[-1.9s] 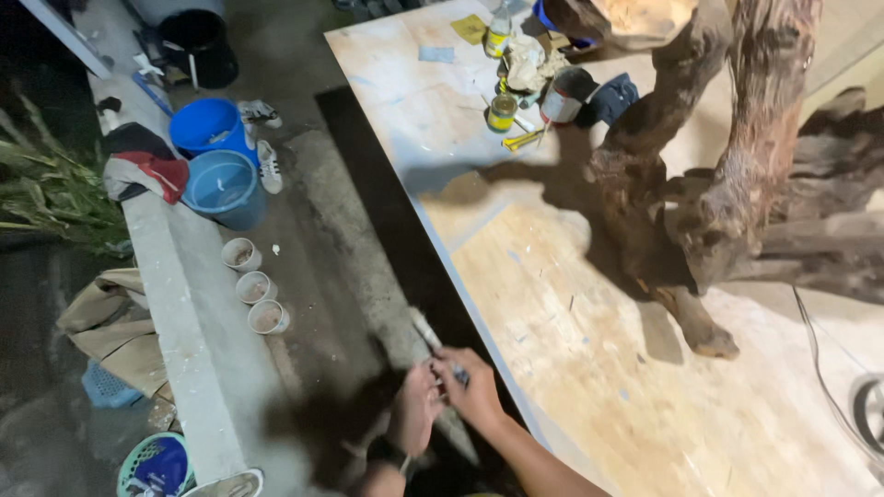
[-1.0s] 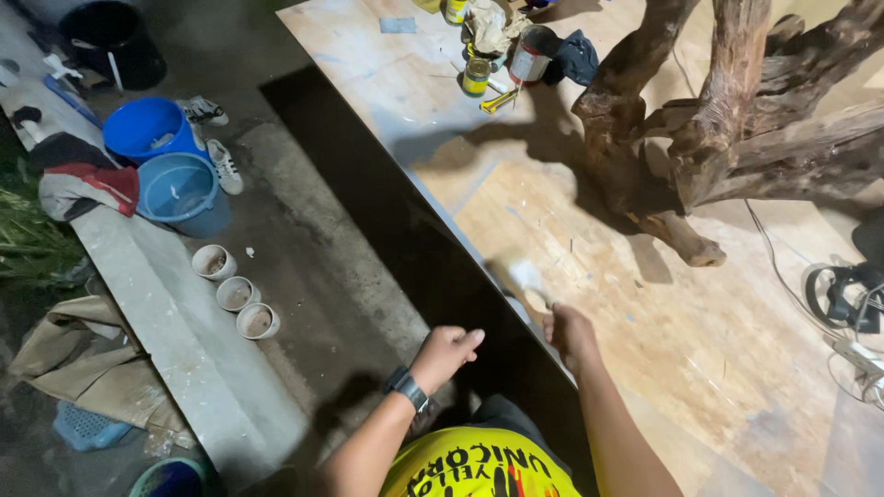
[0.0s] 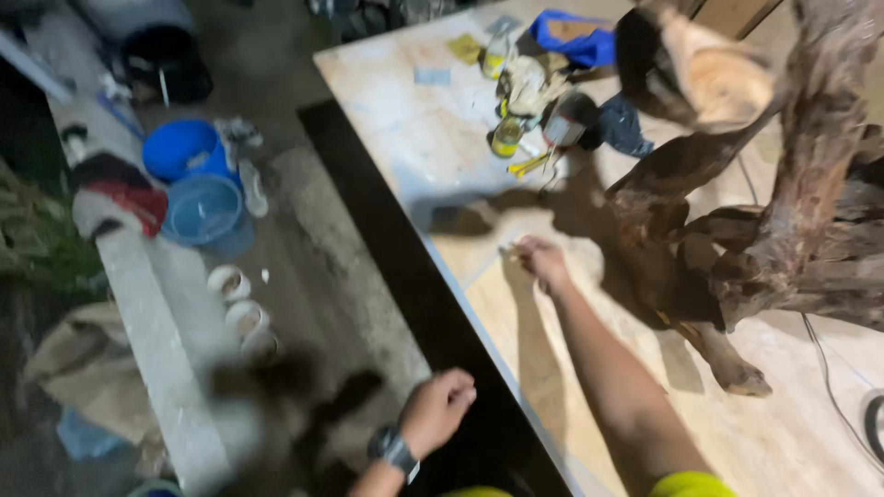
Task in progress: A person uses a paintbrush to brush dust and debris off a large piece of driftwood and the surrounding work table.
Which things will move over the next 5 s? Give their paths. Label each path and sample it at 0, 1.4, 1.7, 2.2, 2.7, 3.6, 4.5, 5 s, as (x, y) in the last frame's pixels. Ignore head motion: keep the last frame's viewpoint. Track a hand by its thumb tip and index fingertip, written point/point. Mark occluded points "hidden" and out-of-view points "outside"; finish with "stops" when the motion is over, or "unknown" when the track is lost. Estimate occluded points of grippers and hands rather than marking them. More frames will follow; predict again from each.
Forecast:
left hand: (473, 401)/(474, 392) outside outside outside outside outside outside unknown
right hand: (517, 244)/(513, 242) outside outside outside outside outside outside unknown

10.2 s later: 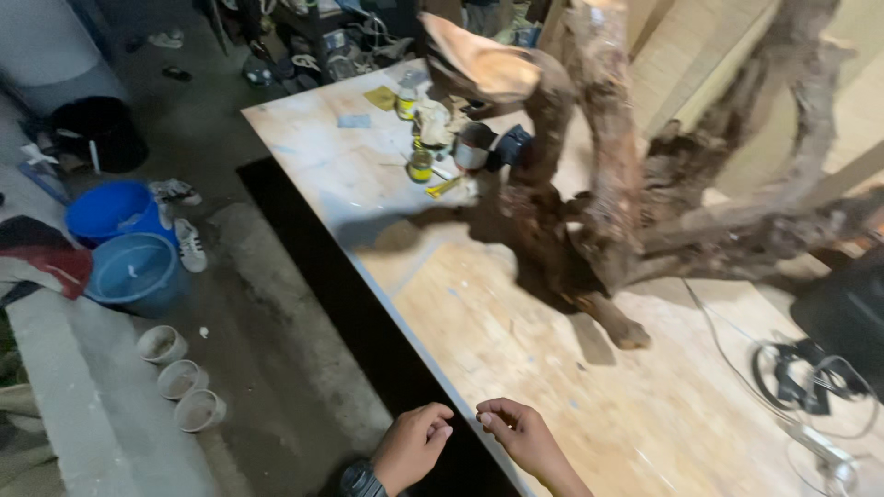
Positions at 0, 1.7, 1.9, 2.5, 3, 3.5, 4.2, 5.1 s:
paintbrush with pale bristles: hidden (366, 225) (374, 232) (366, 198) (355, 149) (321, 32) (292, 2) (340, 76)
right hand: (483, 425)/(477, 422) (352, 237)/(358, 235) (364, 243)/(367, 246) unknown

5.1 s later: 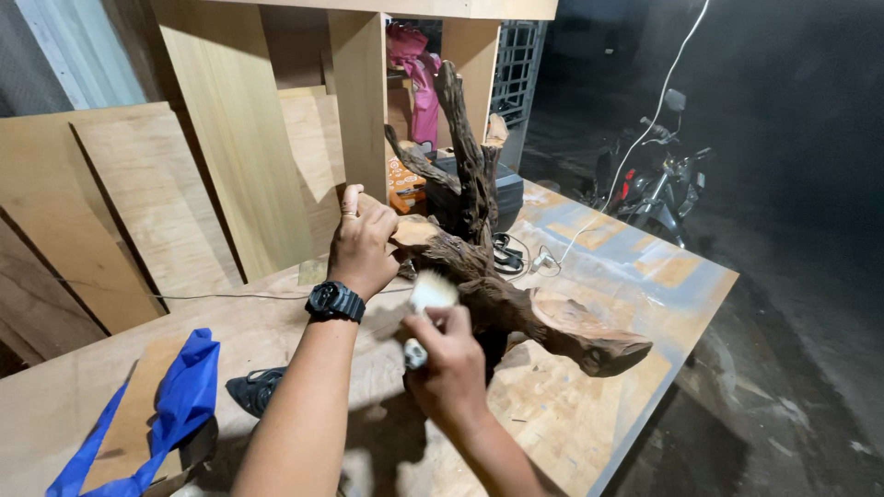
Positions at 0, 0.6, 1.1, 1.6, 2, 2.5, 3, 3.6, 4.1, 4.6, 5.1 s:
paintbrush with pale bristles: (427, 312) (448, 293) (417, 309) (436, 399) (480, 420) (668, 406) (661, 282) (616, 278) (592, 270) (516, 345) (471, 314)
left hand: (401, 245)/(393, 244) (410, 247)/(397, 238) (418, 248)/(399, 238) (420, 246)/(407, 234) (398, 290)/(397, 297) (534, 331)/(554, 329) (518, 345)/(540, 347) (489, 421)/(480, 397) (555, 327)/(528, 360) (429, 342)/(390, 358) (410, 347)/(351, 366)
right hand: (413, 351)/(406, 329) (438, 348)/(422, 329) (427, 331)/(417, 311) (429, 427)/(444, 418) (502, 455)/(479, 451) (694, 429)/(687, 420) (688, 283)/(681, 273) (629, 289)/(611, 278) (598, 265)/(590, 259) (522, 352)/(516, 342) (482, 329)/(480, 322)

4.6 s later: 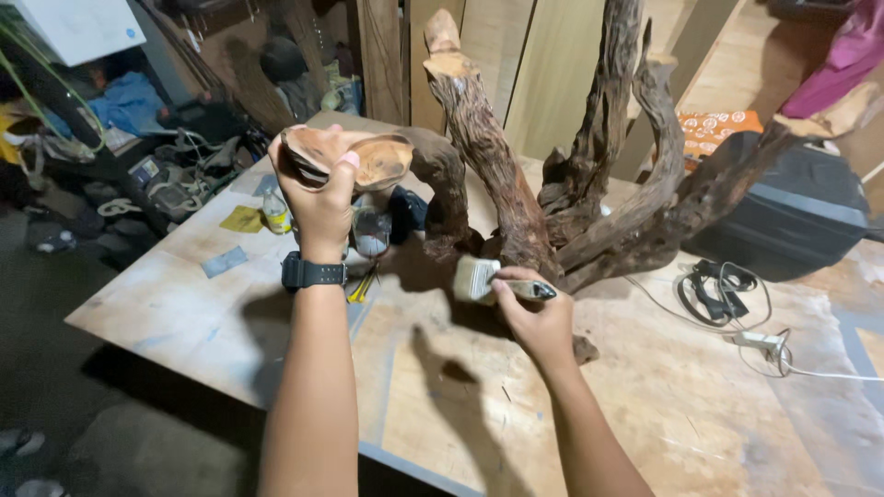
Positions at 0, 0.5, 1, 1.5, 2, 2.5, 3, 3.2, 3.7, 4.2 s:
paintbrush with pale bristles: (495, 283) (457, 205) (470, 125) (480, 189) (467, 225) (452, 265) (450, 250) (450, 302) (663, 212) (561, 234)
right hand: (495, 294)/(497, 280) (457, 227)/(457, 217) (474, 147)/(473, 136) (478, 207)/(475, 196) (459, 248)/(456, 236) (442, 274)/(441, 267) (440, 276)/(438, 264) (433, 306)/(438, 300) (685, 221)/(693, 218) (563, 249)/(566, 240)

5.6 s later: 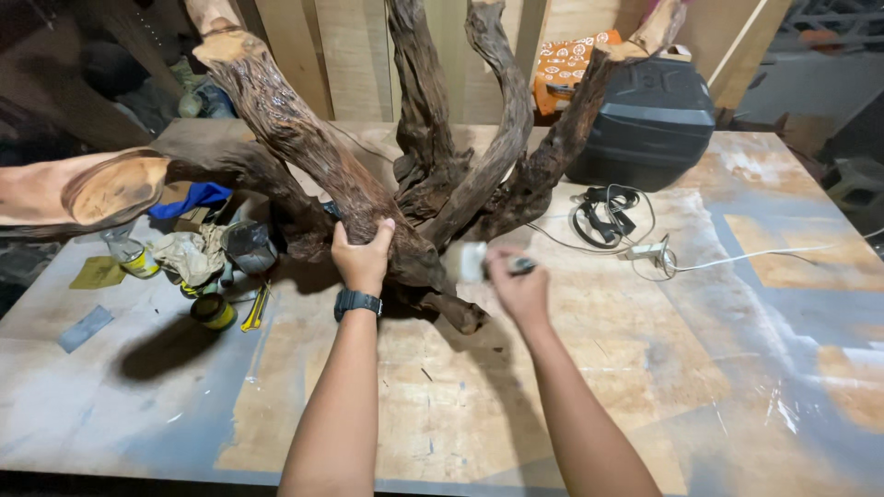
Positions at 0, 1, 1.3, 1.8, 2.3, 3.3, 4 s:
paintbrush with pale bristles: (489, 264) (461, 250) (531, 136) (449, 128) (429, 66) (428, 213) (499, 194)
right hand: (487, 268)/(485, 259) (457, 270)/(455, 260) (541, 155)/(539, 141) (451, 154)/(448, 138) (428, 97)/(423, 82) (432, 227)/(429, 216) (496, 215)/(494, 206)

